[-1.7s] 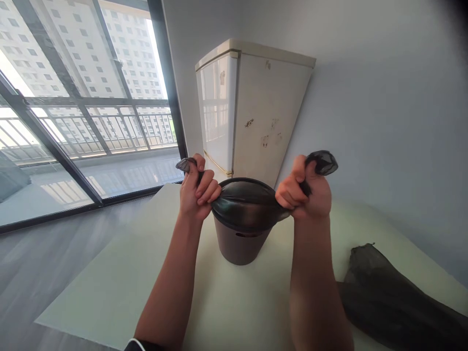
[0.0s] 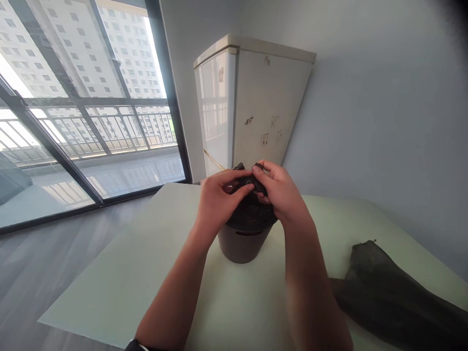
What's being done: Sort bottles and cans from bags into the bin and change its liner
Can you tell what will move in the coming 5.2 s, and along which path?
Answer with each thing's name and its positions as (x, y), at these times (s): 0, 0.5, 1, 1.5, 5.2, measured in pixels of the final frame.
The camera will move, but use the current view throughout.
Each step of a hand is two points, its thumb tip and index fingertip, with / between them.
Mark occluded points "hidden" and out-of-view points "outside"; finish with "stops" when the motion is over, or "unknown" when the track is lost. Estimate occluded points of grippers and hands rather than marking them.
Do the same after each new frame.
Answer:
black trash bag of bottles and cans: (249, 203) (249, 206) (243, 204) (245, 204) outside
empty black bin liner: (399, 295) (399, 295) (399, 295) (399, 295) (364, 268)
left hand: (253, 184)/(255, 174) (245, 177)/(242, 195) (239, 175)/(244, 181) (220, 180)/(221, 178) unknown
right hand: (248, 165)/(256, 174) (244, 182)/(251, 187) (248, 187)/(253, 196) (274, 200)/(280, 206) (400, 181)/(382, 174)

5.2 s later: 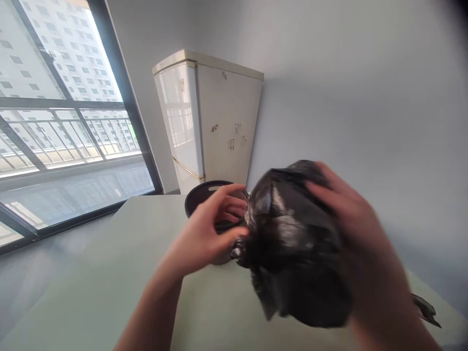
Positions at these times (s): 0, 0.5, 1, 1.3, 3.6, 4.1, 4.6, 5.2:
empty black bin liner: (298, 244) (223, 216) (201, 209) (211, 184) (269, 228) (204, 202) (203, 215) (210, 204)
right hand: (306, 178)/(299, 174) (278, 188)/(277, 175) (245, 252)/(248, 225) (225, 189)/(221, 194) (228, 149)/(225, 149) (226, 209)/(229, 202) (196, 203)/(199, 200) (221, 171)/(221, 173)

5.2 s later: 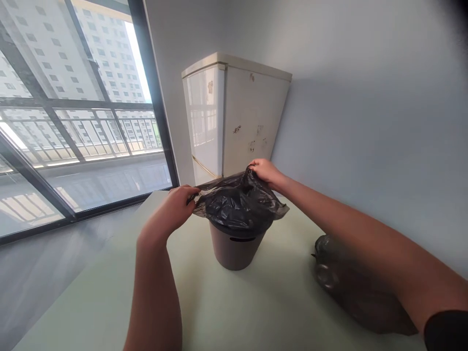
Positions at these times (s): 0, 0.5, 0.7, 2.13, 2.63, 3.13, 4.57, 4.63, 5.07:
empty black bin liner: (240, 203) (238, 202) (238, 202) (234, 217) (233, 221) (233, 220) (270, 199) (279, 195) (335, 192)
brown plastic waste bin: (237, 245) (237, 245) (237, 245) (237, 245) (237, 245) (237, 245) (266, 229) (273, 220) (325, 211)
right hand: (246, 170)/(245, 173) (255, 195)/(255, 193) (265, 184)/(253, 181) (250, 193)/(248, 198) unknown

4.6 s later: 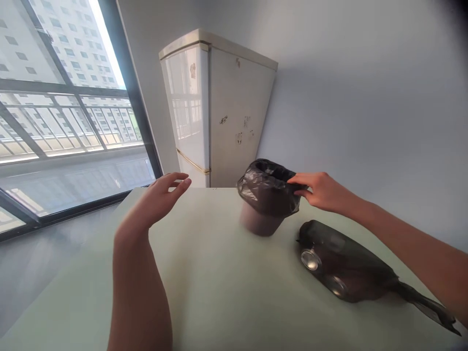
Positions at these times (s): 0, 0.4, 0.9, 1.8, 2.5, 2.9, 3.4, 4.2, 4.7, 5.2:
black trash bag of bottles and cans: (347, 262) (347, 262) (347, 262) (228, 209) (231, 211) (228, 216) (236, 213) (237, 215) (238, 217) (232, 222)
empty black bin liner: (268, 187) (319, 182) (326, 184) stops
brown plastic waste bin: (263, 213) (310, 201) (313, 204) stops
left hand: (193, 178)/(191, 179) (204, 188)/(200, 183) (214, 193)/(213, 188) (223, 225)/(226, 222) (223, 225)/(223, 227) (224, 231)/(226, 228) (224, 222)/(224, 215) (218, 219)/(219, 221) (226, 226)/(228, 231) (198, 213)/(205, 219)
right hand: (297, 189)/(287, 187) (332, 186)/(325, 180) (381, 268)/(386, 258) (251, 224)/(247, 222) (257, 224)/(253, 222) (240, 241)/(243, 239) (267, 222)/(266, 217) (275, 222)/(273, 211) (237, 250)/(230, 242) (254, 233)/(250, 235)

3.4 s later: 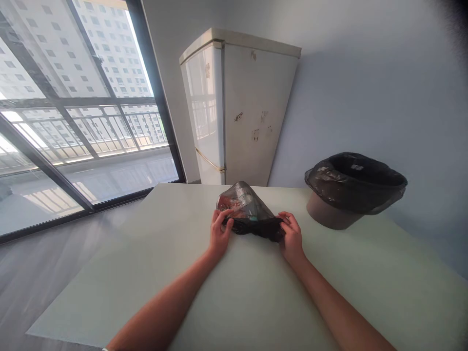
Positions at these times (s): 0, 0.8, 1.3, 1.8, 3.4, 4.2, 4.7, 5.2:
black trash bag of bottles and cans: (246, 211) (248, 213) (248, 215) (242, 220) (256, 224) (259, 229) (249, 220) (258, 226)
left hand: (233, 219)/(233, 212) (227, 216)/(229, 217) (235, 223)/(238, 228) (208, 209)/(215, 215) (232, 215)/(234, 212) (230, 222)/(233, 219) (225, 218)/(228, 220) (226, 221)/(229, 221)
right hand: (280, 223)/(279, 217) (289, 223)/(287, 211) (246, 248)/(238, 239) (264, 233)/(260, 234) (157, 195)/(165, 190) (176, 227)/(183, 207) (251, 234)/(253, 236) (248, 248)/(254, 238)

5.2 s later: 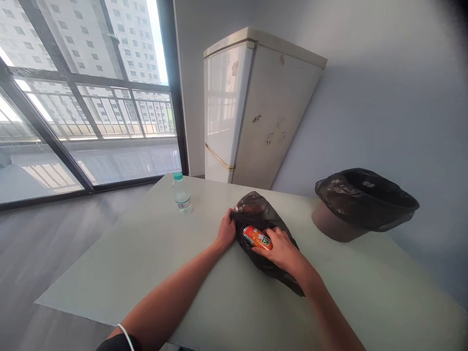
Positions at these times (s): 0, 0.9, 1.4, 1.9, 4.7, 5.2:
black trash bag of bottles and cans: (266, 226) (269, 248) (267, 236) (266, 225) (275, 235) (279, 256)
orange soda can: (258, 239) (241, 217) (207, 208) stops
right hand: (255, 246)/(261, 238) (240, 229)/(242, 208) (206, 215)/(207, 198) (229, 250)/(241, 258) (281, 228)/(285, 229) (333, 232)/(339, 225)

